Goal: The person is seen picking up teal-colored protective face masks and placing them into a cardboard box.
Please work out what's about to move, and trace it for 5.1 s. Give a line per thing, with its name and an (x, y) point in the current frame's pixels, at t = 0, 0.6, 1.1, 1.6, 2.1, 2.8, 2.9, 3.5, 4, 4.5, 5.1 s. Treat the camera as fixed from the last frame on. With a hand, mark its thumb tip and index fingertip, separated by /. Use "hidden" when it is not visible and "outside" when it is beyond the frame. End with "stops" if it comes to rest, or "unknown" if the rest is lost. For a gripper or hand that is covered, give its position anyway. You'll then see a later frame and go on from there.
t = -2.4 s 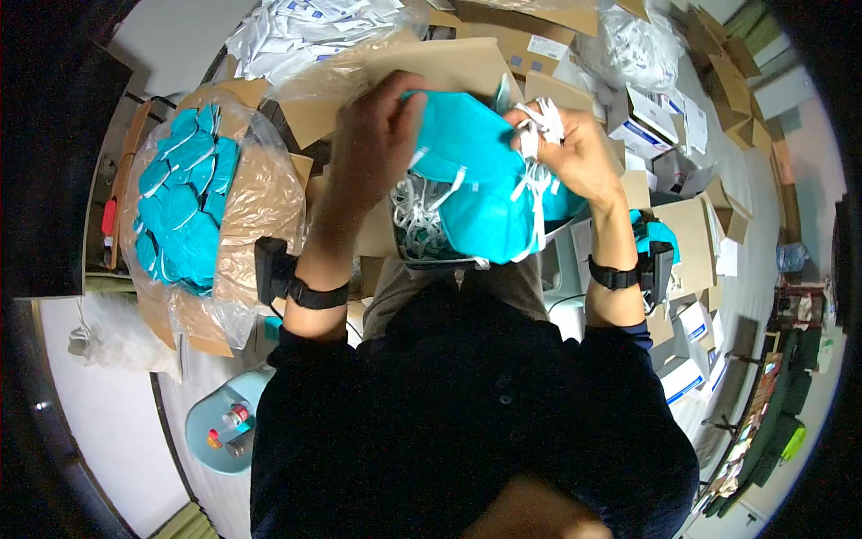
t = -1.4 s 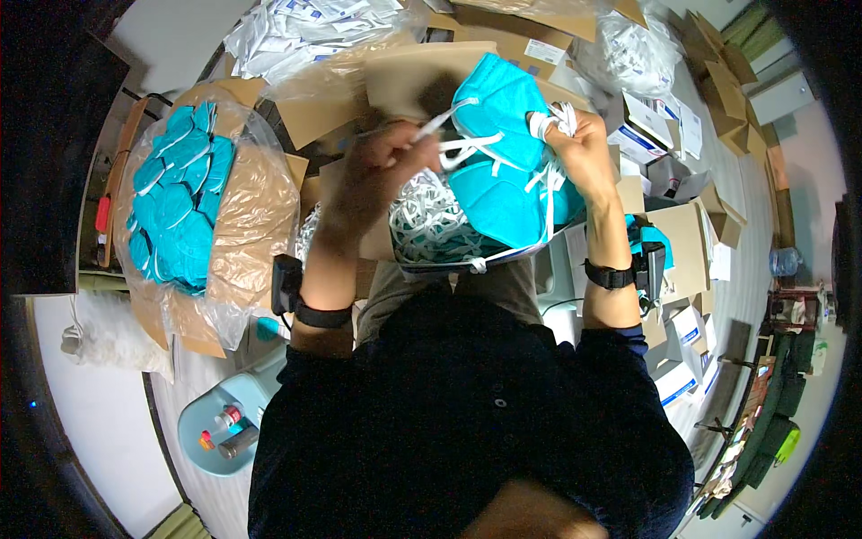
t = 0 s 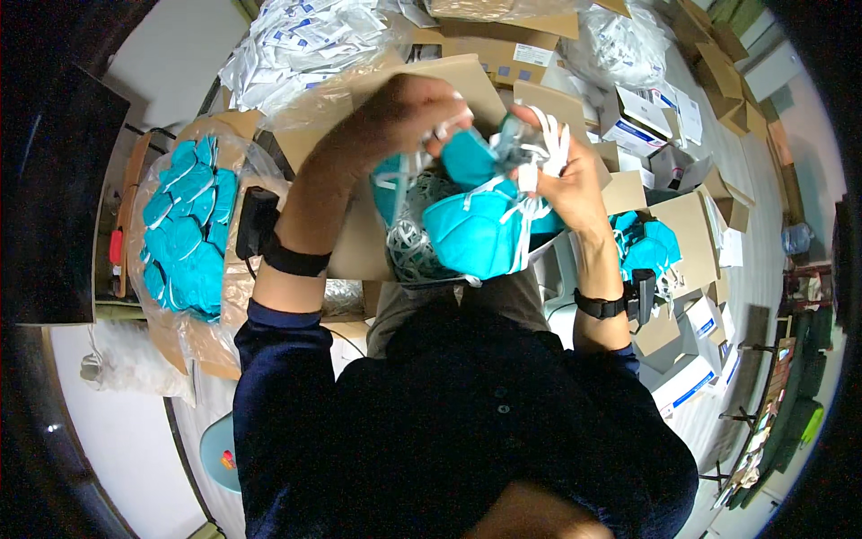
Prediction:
bunch of teal masks with white straps: (482, 226) (484, 219) (501, 170) (489, 167) (457, 183) (518, 190) (515, 190) (464, 232) stops
left hand: (461, 123)/(462, 115) (484, 162)/(471, 173) (483, 210)/(471, 217) (456, 208)/(456, 194) (391, 182)/(395, 177) (526, 174)/(511, 152) (520, 176)/(503, 155) (432, 154)/(413, 177) (434, 160)/(432, 154) (445, 169)/(448, 161) (452, 175)/(455, 171)
right hand: (512, 176)/(517, 120) (516, 159)/(502, 147) (551, 105)/(542, 99) (509, 106)/(502, 97) (478, 169)/(450, 153) (452, 260)/(439, 230) (446, 257)/(434, 226) (502, 210)/(519, 191) (445, 193)/(460, 180) (458, 191)/(466, 185) (475, 159)/(481, 161)

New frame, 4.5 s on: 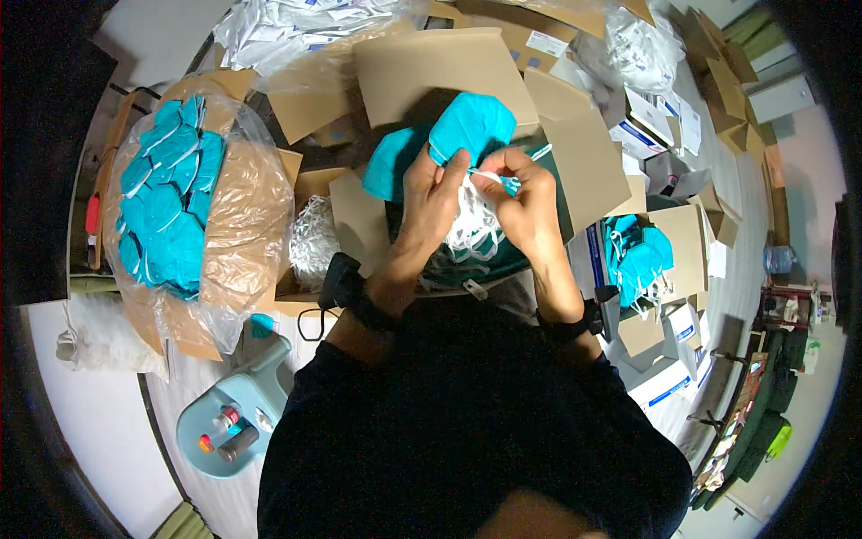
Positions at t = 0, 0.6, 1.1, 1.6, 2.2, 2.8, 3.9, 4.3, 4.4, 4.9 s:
stack of folded teal masks: (471, 131) (478, 137) (455, 125) (454, 143) (469, 146) (490, 140) (447, 135) (415, 203) (415, 216) (464, 270)
left hand: (466, 154)/(468, 146) (475, 162)/(475, 157) (439, 154)/(442, 150) (467, 161)/(463, 151) (472, 170)/(458, 145) (475, 169)/(472, 159) (420, 161)/(409, 157) (390, 162)/(399, 170) (407, 178)/(410, 182) (494, 204)/(488, 192)
right hand: (477, 179)/(487, 174) (498, 147)/(503, 150) (523, 147)/(531, 146) (502, 168)/(508, 166) (521, 139)/(517, 139) (493, 162)/(491, 165) (485, 195)/(494, 204) (537, 196)/(539, 193) (545, 192)/(549, 182) (566, 168)/(570, 179)

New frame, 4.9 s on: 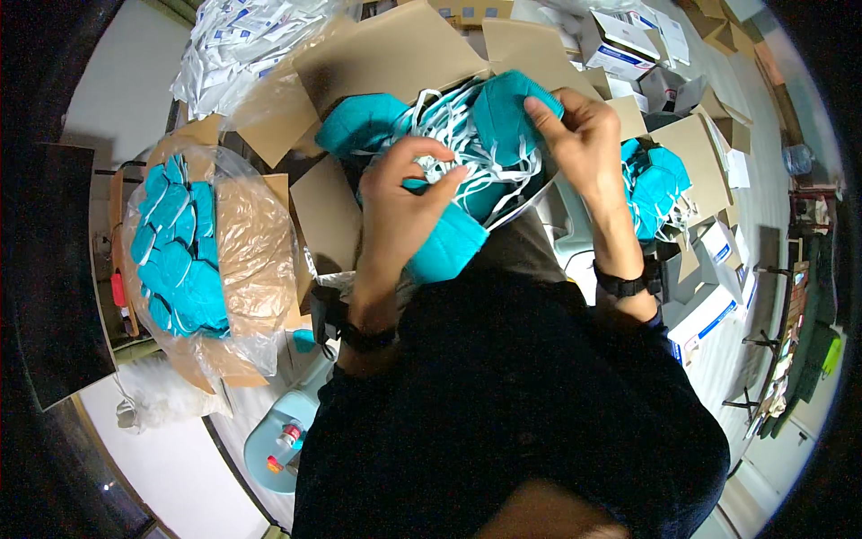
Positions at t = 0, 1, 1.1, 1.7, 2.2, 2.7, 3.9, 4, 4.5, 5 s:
stack of folded teal masks: (444, 245) (457, 238) (462, 237) (449, 235) (403, 246) (430, 218) (405, 195) (394, 185) (357, 208) (436, 202)
teal face mask: (512, 117) (440, 124) (434, 127) (405, 122) (414, 130) (446, 119) (400, 107) (385, 126) hidden hidden
left hand: (457, 170)/(446, 160) (452, 148)/(453, 159) (452, 146)/(452, 156) (427, 138)/(422, 135) (404, 154)/(411, 160) (418, 139)/(408, 136) (370, 148)/(360, 143) (337, 150)/(339, 141) (337, 142)/(323, 151) (452, 126)/(435, 124)
right hand: (525, 109)/(536, 119) (476, 164)/(479, 153) (480, 156)/(481, 151) (461, 156)/(465, 143) (473, 137)/(460, 83) (465, 107)/(478, 84) (426, 183)/(426, 173) (434, 200)/(426, 192) (490, 116)/(479, 103) (462, 97)/(443, 84)

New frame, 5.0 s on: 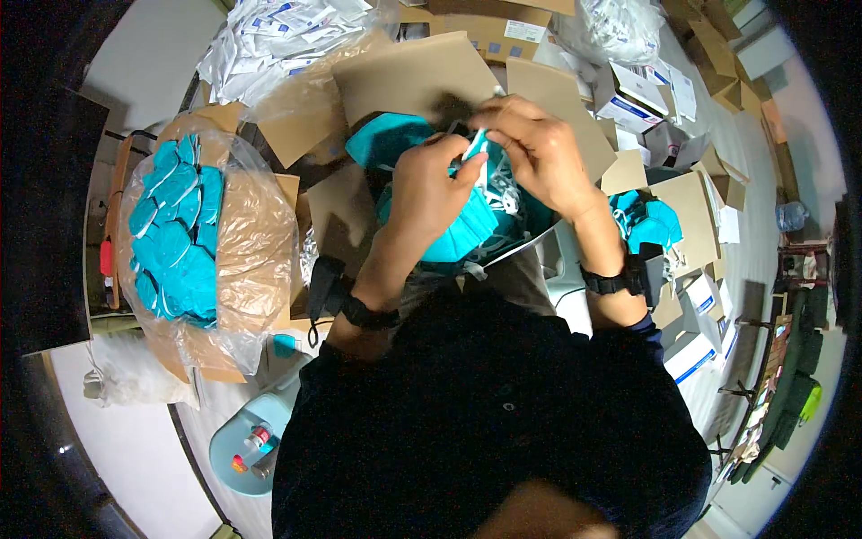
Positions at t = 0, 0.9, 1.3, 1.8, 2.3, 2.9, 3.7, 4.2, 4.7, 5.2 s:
stack of folded teal masks: (455, 226) (450, 248) (431, 261) (432, 272) (431, 288) (387, 257) (398, 235) (276, 224) (423, 240) (447, 235)
teal face mask: hidden hidden hidden hidden hidden hidden hidden hidden (491, 147) (458, 122)
left hand: (483, 158)/(466, 154) (431, 184)/(427, 190) (443, 207)/(446, 205) (437, 222)/(440, 221) (403, 247)/(406, 246) (328, 207)/(339, 193) (345, 175)/(358, 167) (214, 182)/(237, 181) (452, 163)/(435, 146) (462, 163)/(449, 164)
right hand: (498, 133)/(485, 118) (517, 148)/(513, 135) (493, 156)/(471, 132) (505, 172)/(508, 171) (432, 236)/(423, 211) (478, 223)/(483, 225) (413, 187)/(416, 198) (519, 182)/(518, 168) (517, 137)/(496, 113) (469, 162)/(479, 149)

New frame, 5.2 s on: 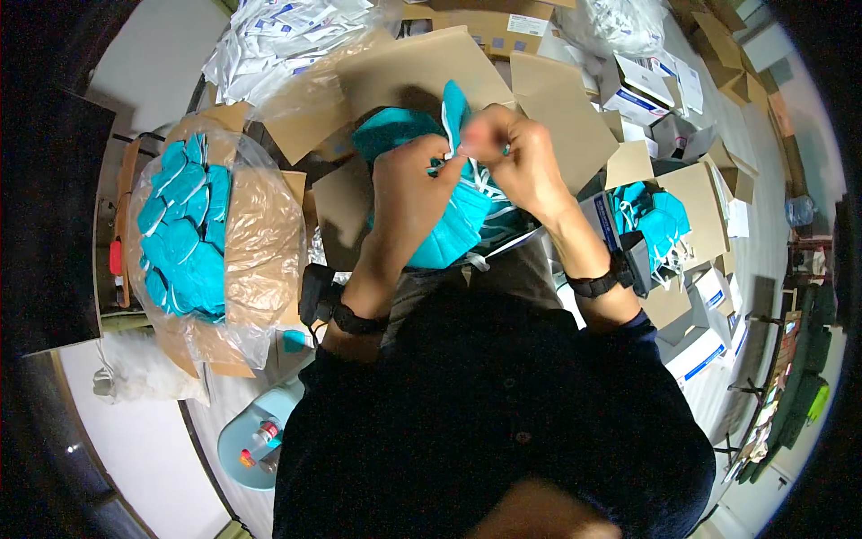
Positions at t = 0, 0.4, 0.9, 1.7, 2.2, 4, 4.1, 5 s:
stack of folded teal masks: (447, 226) (438, 238) (439, 239) (428, 224) (386, 258) (428, 217) (415, 213) (324, 223)
teal face mask: (391, 132) (391, 132) (391, 132) (391, 132) (391, 132) hidden hidden (403, 118)
teal face mask: (454, 115) (454, 136) (452, 149) (381, 139) (448, 172) (412, 118) (396, 116) hidden
left hand: (460, 155)/(447, 156) (440, 164)/(429, 153) (427, 164)/(410, 185) (384, 152)/(368, 146) (404, 159)/(418, 148) (368, 150)/(359, 160) (357, 149)/(350, 158) (283, 168)/(300, 172)
right hand: (467, 154)/(476, 140) (494, 137)/(501, 130) (524, 125)/(522, 118) (530, 131)/(530, 128) (485, 145)/(469, 107) (464, 166)/(459, 166) (468, 165)/(464, 165) (435, 104)/(435, 98)

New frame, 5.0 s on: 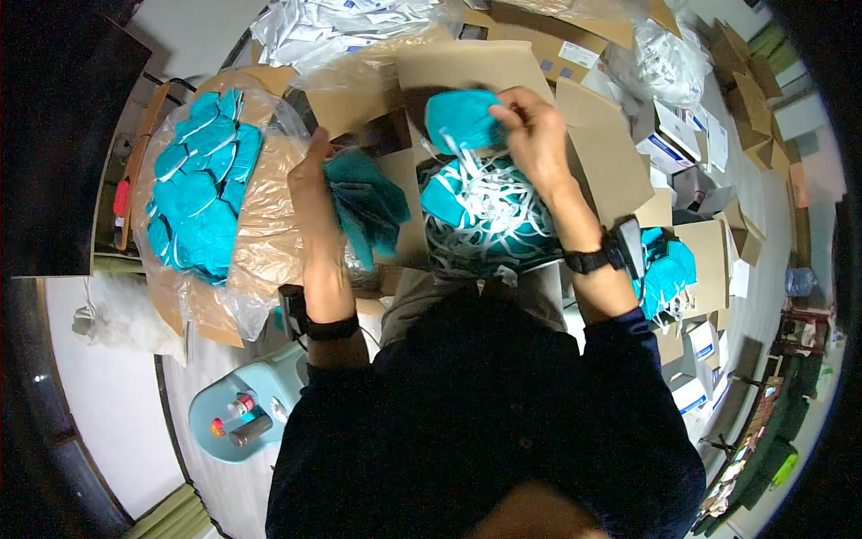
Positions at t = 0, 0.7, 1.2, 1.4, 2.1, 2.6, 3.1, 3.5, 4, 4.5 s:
stack of folded teal masks: (366, 205) (466, 219) (422, 243) (415, 242) (419, 242) (445, 241) (480, 252) (478, 249) (437, 247) (353, 201)
teal face mask: (465, 120) (503, 145) (477, 181) hidden hidden hidden hidden hidden hidden hidden
teal face mask: hidden hidden hidden hidden (505, 212) (461, 133) (443, 143) (448, 145) (446, 144) hidden
left hand: (337, 139)/(352, 148) (490, 169)/(468, 176) (444, 197)/(439, 195) (446, 200)/(444, 195) (486, 202)/(481, 186) (433, 163)/(420, 176) (468, 172)/(460, 164) (431, 180)/(428, 172) (431, 172)/(438, 154) (325, 167)/(323, 165)
right hand: (496, 113)/(497, 108) (522, 148)/(526, 149) (591, 142)/(594, 144) (565, 149)/(555, 131) (497, 165)/(492, 174) (576, 135)/(574, 132) (480, 189)/(488, 184) (538, 157)/(544, 163) (473, 198)/(456, 171) (554, 192)/(557, 167)

